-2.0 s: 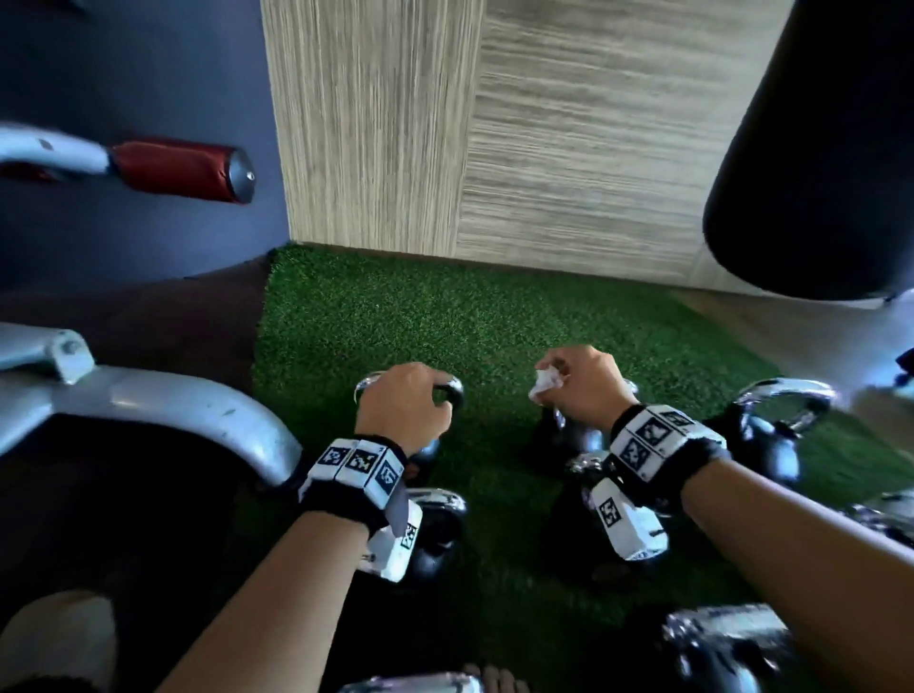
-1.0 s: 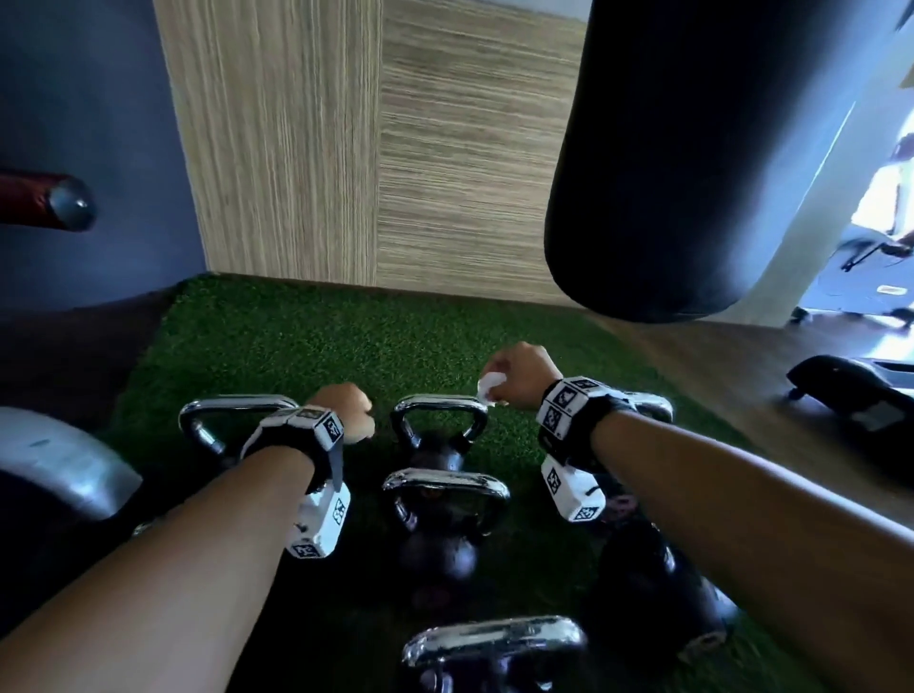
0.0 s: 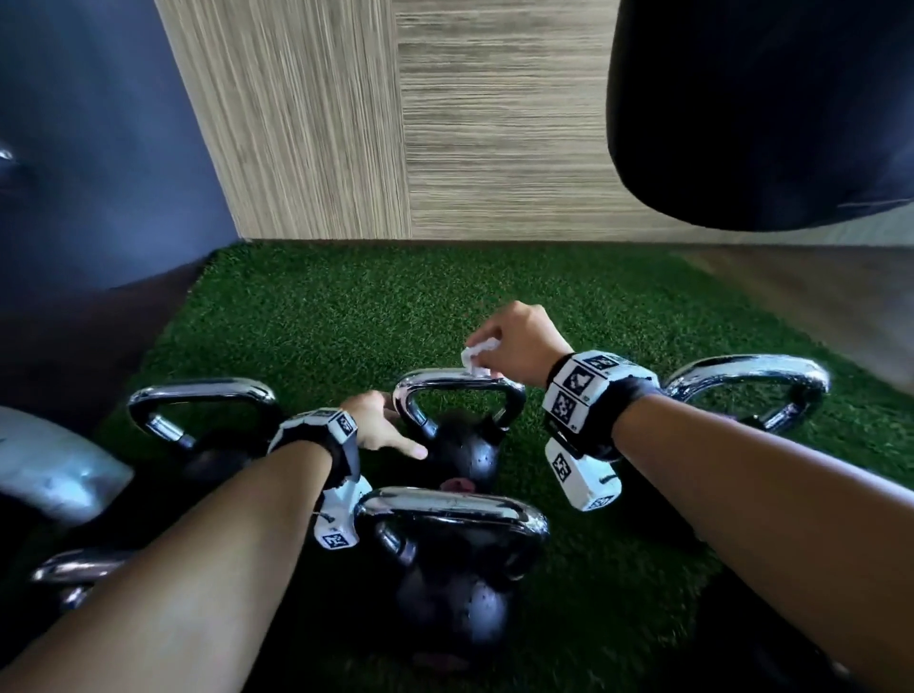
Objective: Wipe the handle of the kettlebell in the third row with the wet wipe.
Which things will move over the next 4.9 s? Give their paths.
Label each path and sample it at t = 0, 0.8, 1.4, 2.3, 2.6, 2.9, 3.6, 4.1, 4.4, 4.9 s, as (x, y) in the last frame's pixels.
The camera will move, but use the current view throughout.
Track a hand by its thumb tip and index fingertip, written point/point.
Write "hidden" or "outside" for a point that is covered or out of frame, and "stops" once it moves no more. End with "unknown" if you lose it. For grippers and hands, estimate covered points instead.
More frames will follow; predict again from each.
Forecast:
white wet wipe: (477, 356) (477, 370) (524, 384) (546, 383) (472, 333) (449, 333) (466, 374) (398, 380) (393, 391) (400, 436)
left hand: (423, 452)/(405, 421) (447, 456)/(426, 434) (454, 455)/(428, 425) (367, 359)/(370, 349) (445, 302)/(443, 319) (440, 313)/(451, 325) (469, 375)/(466, 384) (397, 372)/(399, 365) (387, 389)/(392, 380) (401, 428)/(403, 437)
right hand: (475, 354)/(473, 345) (478, 372)/(475, 359) (530, 372)/(533, 376) (538, 391)/(547, 388) (470, 346)/(475, 332) (443, 329)/(475, 299) (480, 446)/(491, 422) (478, 439)/(491, 422) stops

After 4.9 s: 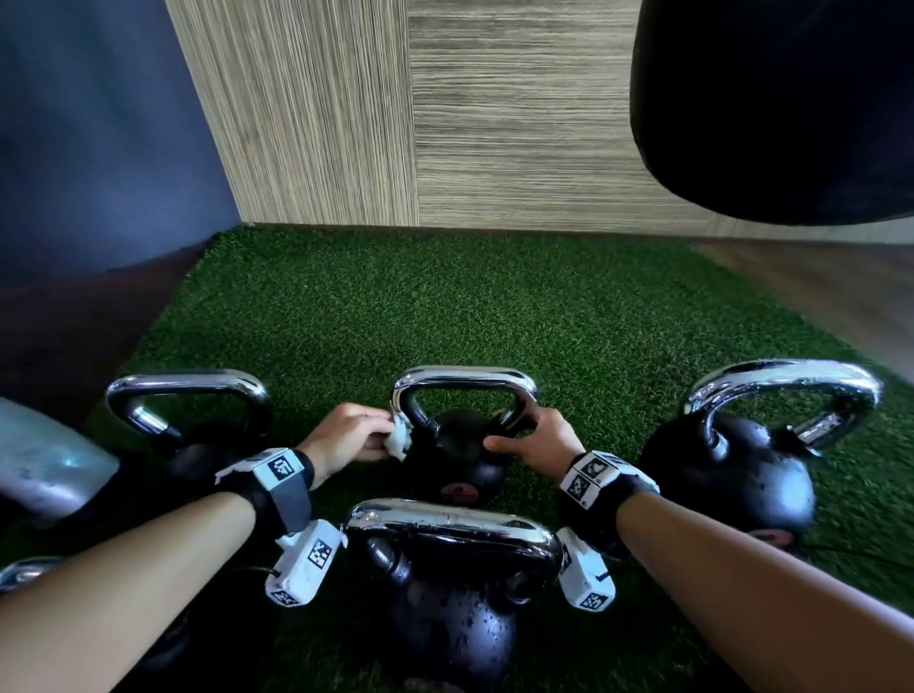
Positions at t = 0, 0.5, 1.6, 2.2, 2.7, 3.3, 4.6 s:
white wet wipe: (398, 436) (441, 386) (454, 360) (456, 429) (452, 459) (417, 364) (481, 391)
left hand: (400, 427)/(402, 437) (456, 377)/(428, 403) (456, 370)/(453, 362) (459, 449)/(451, 434) (444, 465)/(458, 462) (417, 365)/(417, 359) (459, 477)/(458, 455)
right hand: (478, 446)/(498, 422) (492, 477)/(489, 465) (469, 438)/(469, 425) (483, 437)/(481, 435) (482, 442)/(476, 433) (433, 374)/(423, 336) (474, 398)/(482, 394)

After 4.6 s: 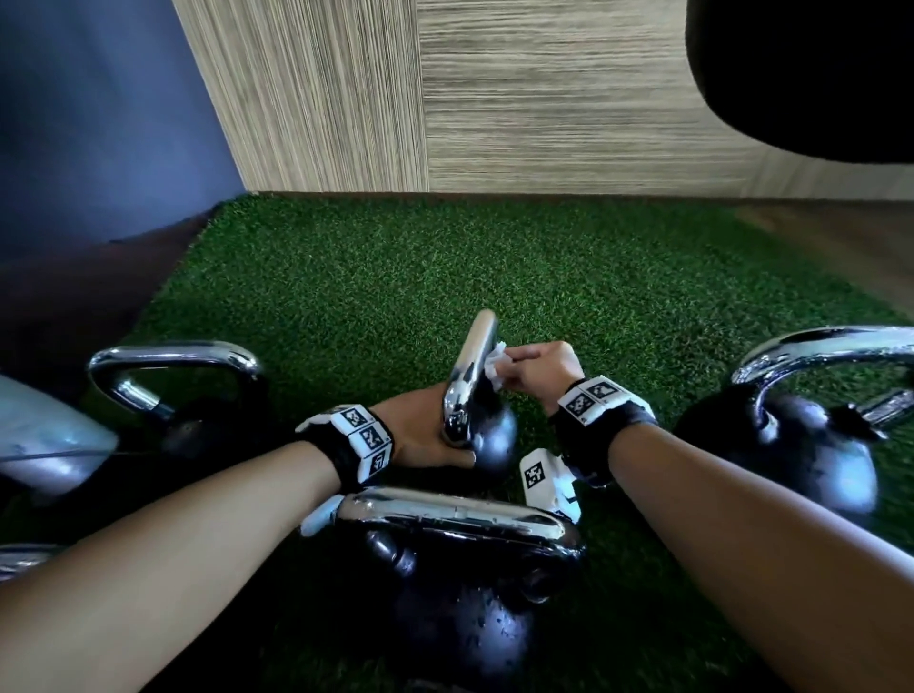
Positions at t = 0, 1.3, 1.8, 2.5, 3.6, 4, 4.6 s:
white wet wipe: (494, 364) (463, 337) (464, 366) (467, 393) (491, 342) (498, 342) (507, 342)
left hand: (471, 458)/(469, 434) (479, 438)/(474, 402) (474, 430)/(469, 414) (483, 454)/(481, 415) (473, 464)/(473, 427) (481, 467)/(480, 441) (429, 400)/(437, 405)
right hand: (487, 372)/(496, 367) (468, 344)/(463, 324) (467, 375)/(472, 359) (472, 393)/(457, 382) (481, 359)/(494, 345) (502, 342)/(500, 335) (517, 343)/(518, 333)

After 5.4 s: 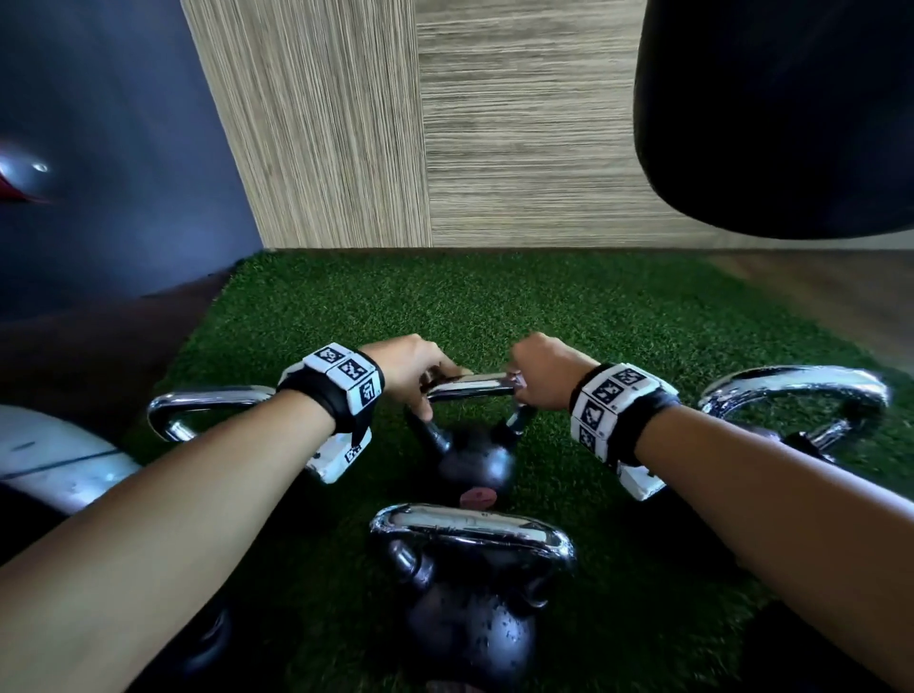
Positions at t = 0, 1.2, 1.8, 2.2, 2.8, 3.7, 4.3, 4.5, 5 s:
white wet wipe: (517, 380) (498, 495) (476, 524) (477, 516) (586, 559) (551, 557) (462, 494) (446, 493) (451, 541)
small black kettlebell with chrome handle: (473, 443) (432, 469) stops
left hand: (427, 420)/(462, 376) (432, 629)/(450, 519) (444, 681)/(448, 555) (445, 677)/(446, 551) (445, 676)/(445, 553) (451, 493)/(466, 513) (444, 465)/(475, 461) (447, 492)/(454, 451) (456, 531)/(438, 549)
right hand: (522, 385)/(519, 383) (489, 515)/(473, 468) (459, 527)/(471, 518) (500, 520)/(486, 511) (599, 539)/(593, 531) (574, 576)/(556, 528) (461, 504)/(478, 437) (539, 494)/(520, 429) (509, 637)/(509, 565)

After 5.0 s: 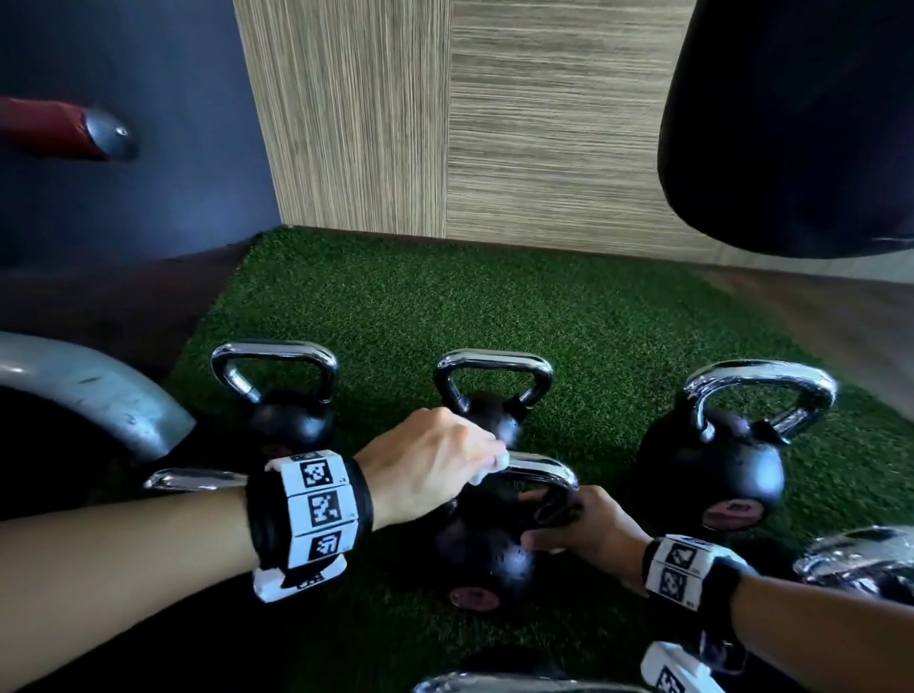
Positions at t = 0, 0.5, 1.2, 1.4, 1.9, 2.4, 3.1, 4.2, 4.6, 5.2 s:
white wet wipe: (490, 464) (420, 452) (418, 510) (418, 500) (454, 442) (469, 456) (475, 454) (483, 564) (451, 491) (461, 427)
medium black kettlebell with chrome handle: (491, 532) (491, 532) (491, 532) (487, 529) (486, 513) stops
left hand: (495, 457)/(480, 470) (418, 445)/(429, 445) (416, 499)/(432, 498) (437, 509)/(430, 513) (471, 450)/(462, 447) (469, 456)/(462, 465) (478, 456)/(481, 447) (489, 569)/(491, 562) (451, 498)/(444, 480) (451, 411)/(471, 424)
right hand: (524, 546)/(520, 503) (522, 552)/(519, 508) (523, 548)/(523, 509) (529, 553)/(529, 510) (543, 575)/(542, 574) (497, 529)/(489, 502) (494, 518)/(484, 482) (491, 519)/(487, 496) (510, 436)/(501, 415) (461, 440)/(462, 409)

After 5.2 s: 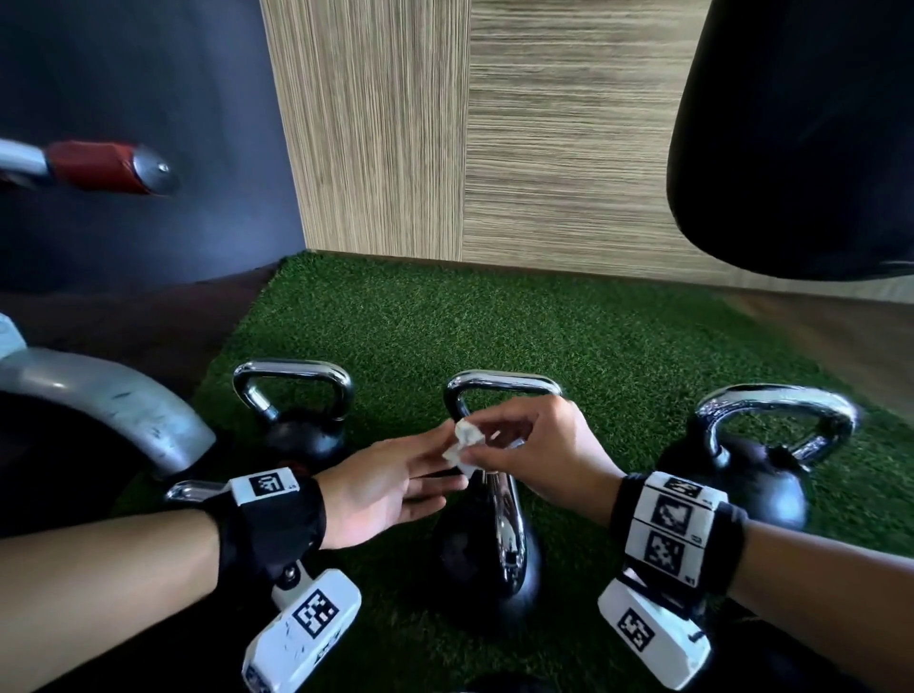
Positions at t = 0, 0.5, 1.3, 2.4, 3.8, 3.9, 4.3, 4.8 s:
white wet wipe: (464, 446) (535, 447) (511, 458) (493, 441) (482, 497) (486, 489) (497, 458) (501, 460)
medium black kettlebell with chrome handle: (493, 543) (493, 543) (493, 530) (484, 513) (483, 516) (483, 515) (485, 508) (482, 516)
left hand: (454, 429)/(474, 443) (487, 645)/(466, 488) (507, 598)/(500, 489) (485, 566)/(493, 490) (479, 563)/(474, 535) (484, 561)/(478, 537) (481, 552)/(505, 500) (478, 570)/(498, 504)
right hand: (463, 458)/(465, 427) (528, 455)/(534, 447) (503, 475)/(504, 456) (495, 448)/(490, 429) (479, 516)/(469, 506) (480, 512)/(467, 499) (482, 469)/(476, 460) (486, 470)/(498, 456)

